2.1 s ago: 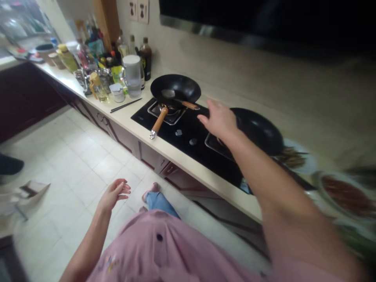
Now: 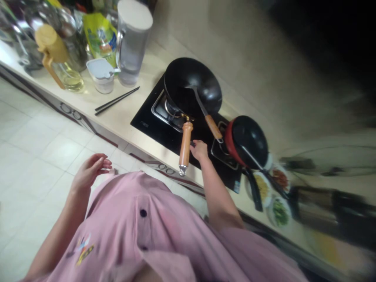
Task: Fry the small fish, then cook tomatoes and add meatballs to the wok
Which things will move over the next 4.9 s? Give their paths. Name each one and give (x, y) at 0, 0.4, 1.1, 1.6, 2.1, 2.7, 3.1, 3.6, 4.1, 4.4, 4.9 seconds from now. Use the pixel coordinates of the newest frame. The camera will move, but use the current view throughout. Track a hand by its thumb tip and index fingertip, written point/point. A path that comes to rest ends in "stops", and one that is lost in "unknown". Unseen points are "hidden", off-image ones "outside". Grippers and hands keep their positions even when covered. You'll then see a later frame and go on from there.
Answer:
left hand: (107, 158)/(106, 158) (107, 157)/(106, 157) (107, 160)/(106, 159) (128, 162)/(124, 161) (138, 167)/(134, 169) (21, 216)/(40, 213) outside outside outside (16, 52)/outside (32, 55)/(19, 29)
right hand: (190, 145)/(191, 143) (190, 146)/(191, 142) (192, 149)/(196, 142) (174, 171)/(172, 173) (171, 181)/(168, 180) (92, 179)/(83, 171) (23, 106)/(17, 88) (30, 69)/(34, 60) (23, 66)/(29, 70) (10, 55)/(19, 54) (2, 17)/(16, 17)

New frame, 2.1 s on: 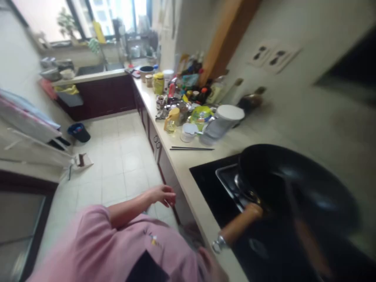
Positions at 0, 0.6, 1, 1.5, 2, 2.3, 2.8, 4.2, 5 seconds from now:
small white plastic spoon: hidden hidden hidden (170, 101) (170, 101) (170, 101) (170, 100) (163, 90) hidden
left hand: (178, 195)/(173, 198) (114, 165)/(115, 172) (99, 153)/(100, 159) (112, 121)/(112, 128) (142, 107)/(143, 108) (161, 106)/(164, 96) (166, 109)/(169, 99) unknown
right hand: (200, 256)/(197, 254) (142, 179)/(142, 171) (147, 125)/(151, 119) (161, 113)/(165, 110) (159, 112)/(160, 113) (159, 108)/(162, 108) (168, 96)/(172, 96) (163, 99)/(165, 99) (129, 98)/(130, 97)

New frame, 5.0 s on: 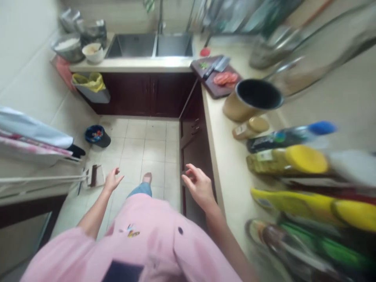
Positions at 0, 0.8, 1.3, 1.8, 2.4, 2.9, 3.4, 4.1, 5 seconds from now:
glass jar of dark sauce: (264, 235) (264, 235) (264, 235) (264, 235) (264, 235) (264, 235) (279, 226) (260, 231) (269, 237)
red jar lid: (205, 52) (205, 52) (208, 52) (202, 88) (189, 160) (289, 240) (302, 245) (296, 262) (300, 266)
left hand: (125, 172)/(120, 167) (125, 124)/(120, 126) (133, 103)/(129, 106) (149, 84)/(151, 84) (175, 108)/(183, 109) (227, 194)/(262, 188) (277, 248)/(311, 237) (253, 238)/(303, 246) (260, 250)/(311, 252)
right hand: (184, 173)/(185, 166) (204, 49)/(212, 39) (203, 47)/(207, 45) unknown

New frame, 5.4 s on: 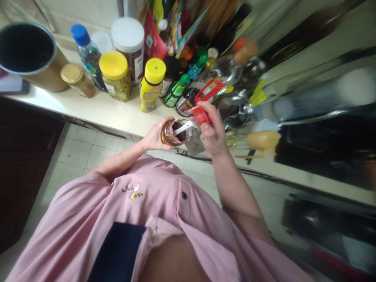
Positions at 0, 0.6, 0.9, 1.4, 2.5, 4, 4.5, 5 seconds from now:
glass jar of dark sauce: (175, 132) (170, 135) (168, 132) (168, 120) (167, 108) hidden hidden hidden
red jar lid: (201, 117) (184, 132) (181, 128) (176, 117) (168, 102) hidden hidden hidden
grey dishcloth: (194, 143) hidden hidden hidden (180, 148) (335, 173) (327, 159) (295, 143)
left hand: (175, 150)/(175, 120) (172, 151)/(177, 123) (175, 147)/(175, 117) (175, 134)/(167, 111) (158, 133)/(157, 129) (311, 176)/(301, 171) (302, 175)/(292, 170) (298, 179)/(285, 175)
right hand: (194, 129)/(189, 105) (173, 143)/(171, 120) (171, 136)/(173, 114) (163, 128)/(171, 104) (191, 152)/(186, 155) (321, 173)/(310, 168) (315, 153)/(318, 149) (285, 150)/(279, 142)

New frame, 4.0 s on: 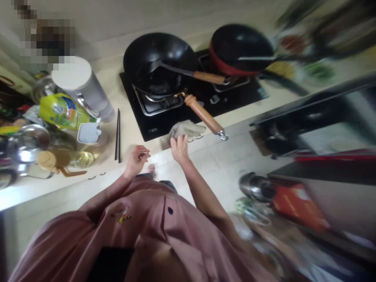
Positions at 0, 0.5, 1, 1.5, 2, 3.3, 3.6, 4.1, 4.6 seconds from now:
grey dishcloth: (185, 130) (184, 118) (151, 124) (136, 105) (160, 130) (197, 99) (197, 97) (196, 95) (196, 94)
left hand: (148, 154)/(147, 152) (142, 158)/(139, 156) (142, 163)/(139, 163) (134, 174)/(131, 174) (141, 163)/(138, 164) (201, 155)/(193, 155) (196, 160)/(187, 160) (195, 162)/(186, 162) (188, 157)/(178, 158)
right hand: (172, 139)/(172, 135) (170, 121)/(175, 114) (144, 135)/(142, 129) (131, 111)/(131, 106) (154, 138)/(152, 132) (190, 94)/(184, 94) (182, 107)/(172, 109) (181, 106)/(177, 111) (196, 97)/(190, 95)

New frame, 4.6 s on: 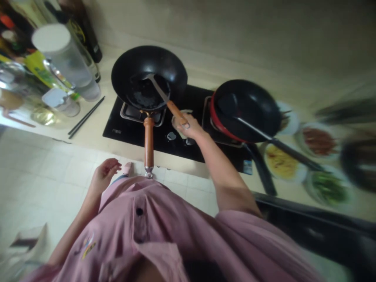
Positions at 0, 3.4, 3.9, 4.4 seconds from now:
grey dishcloth: (180, 121) (193, 106) (192, 114) (201, 136)
left hand: (119, 166)/(117, 162) (119, 157)/(119, 154) (123, 160)/(122, 158) (134, 157)/(131, 154)
right hand: (177, 125)/(175, 120) (192, 107)/(190, 101) (189, 120)/(185, 114) (201, 147)/(194, 138)

